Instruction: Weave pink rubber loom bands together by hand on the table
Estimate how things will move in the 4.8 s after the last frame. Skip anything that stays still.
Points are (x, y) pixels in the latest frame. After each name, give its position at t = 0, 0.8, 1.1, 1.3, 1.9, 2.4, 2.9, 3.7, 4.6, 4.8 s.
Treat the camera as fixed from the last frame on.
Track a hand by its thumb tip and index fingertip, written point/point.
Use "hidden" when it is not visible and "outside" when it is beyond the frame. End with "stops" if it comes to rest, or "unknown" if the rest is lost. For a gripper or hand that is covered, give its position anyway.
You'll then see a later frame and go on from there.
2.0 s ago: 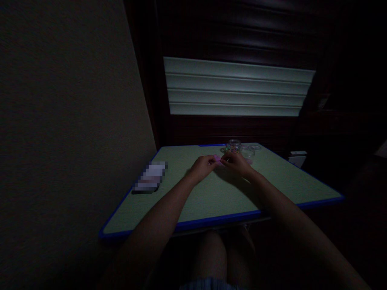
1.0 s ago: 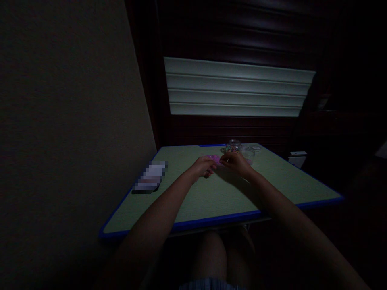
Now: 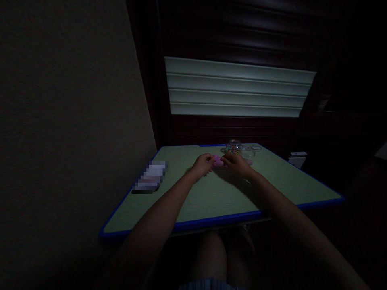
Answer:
left hand: (215, 158)/(215, 164) (217, 159)/(216, 165) (216, 159)/(216, 165) (218, 160)/(217, 166) (218, 165)/(219, 165) (215, 165)/(214, 166) stops
right hand: (222, 160)/(221, 164) (221, 161)/(221, 164) (221, 161)/(221, 163) (221, 161)/(221, 163) (223, 163)/(222, 164) (232, 156)/(232, 157) (250, 149)/(251, 152) (251, 149)/(252, 152) (227, 166)/(223, 165) (223, 168)/(218, 167)

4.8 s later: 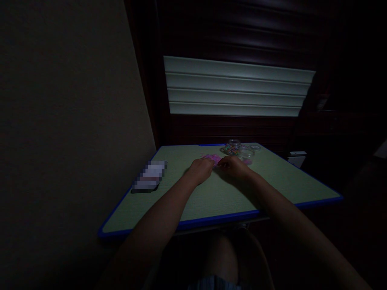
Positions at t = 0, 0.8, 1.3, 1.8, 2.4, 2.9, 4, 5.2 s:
left hand: (213, 165)/(212, 167) (213, 166)/(211, 168) (212, 167)/(211, 168) (214, 165)/(212, 167) (219, 164)/(221, 164) (217, 162)/(221, 163) (214, 163)/(213, 163) (214, 163)/(213, 163)
right hand: (222, 168)/(218, 166) (220, 171)/(219, 172) (221, 167)/(221, 169) (219, 160)/(219, 162) (219, 157)/(218, 160) (218, 158)/(218, 160) (222, 153)/(221, 158) (220, 161)/(218, 162)

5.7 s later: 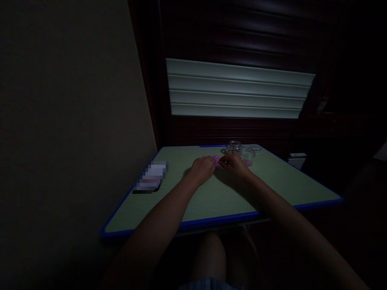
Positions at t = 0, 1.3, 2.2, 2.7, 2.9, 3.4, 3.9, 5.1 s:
right hand: (220, 163)/(219, 164) (221, 160)/(219, 162) (221, 162)/(219, 163) (219, 162)/(219, 163) (220, 162)/(220, 164) (221, 158)/(220, 161) (223, 160)/(222, 162) (250, 152)/(251, 154)

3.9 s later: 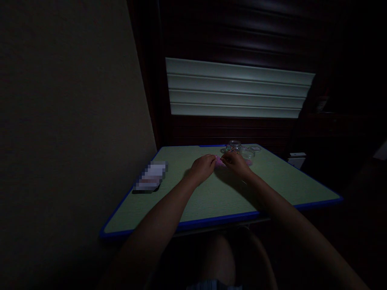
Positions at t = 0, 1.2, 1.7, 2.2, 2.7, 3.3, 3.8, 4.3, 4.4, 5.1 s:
right hand: (223, 160)/(221, 162) (250, 151)/(251, 153) (249, 151)/(249, 153) (236, 158)/(234, 159) (231, 167)/(230, 167) (231, 169)/(224, 169) (228, 164)/(227, 165) (227, 159)/(229, 160) (227, 159)/(228, 160) (224, 161)/(225, 161)

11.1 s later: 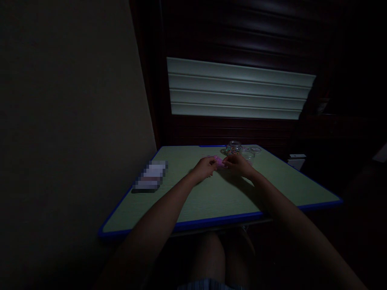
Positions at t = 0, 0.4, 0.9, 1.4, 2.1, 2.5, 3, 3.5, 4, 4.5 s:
right hand: (222, 162)/(224, 166) (224, 164)/(222, 164) (236, 153)/(234, 154) (252, 151)/(252, 154) (232, 160)/(229, 162) (233, 170)/(228, 170) (232, 170)/(228, 171) (227, 172)/(223, 174) (227, 172)/(223, 174) (226, 164)/(223, 166)

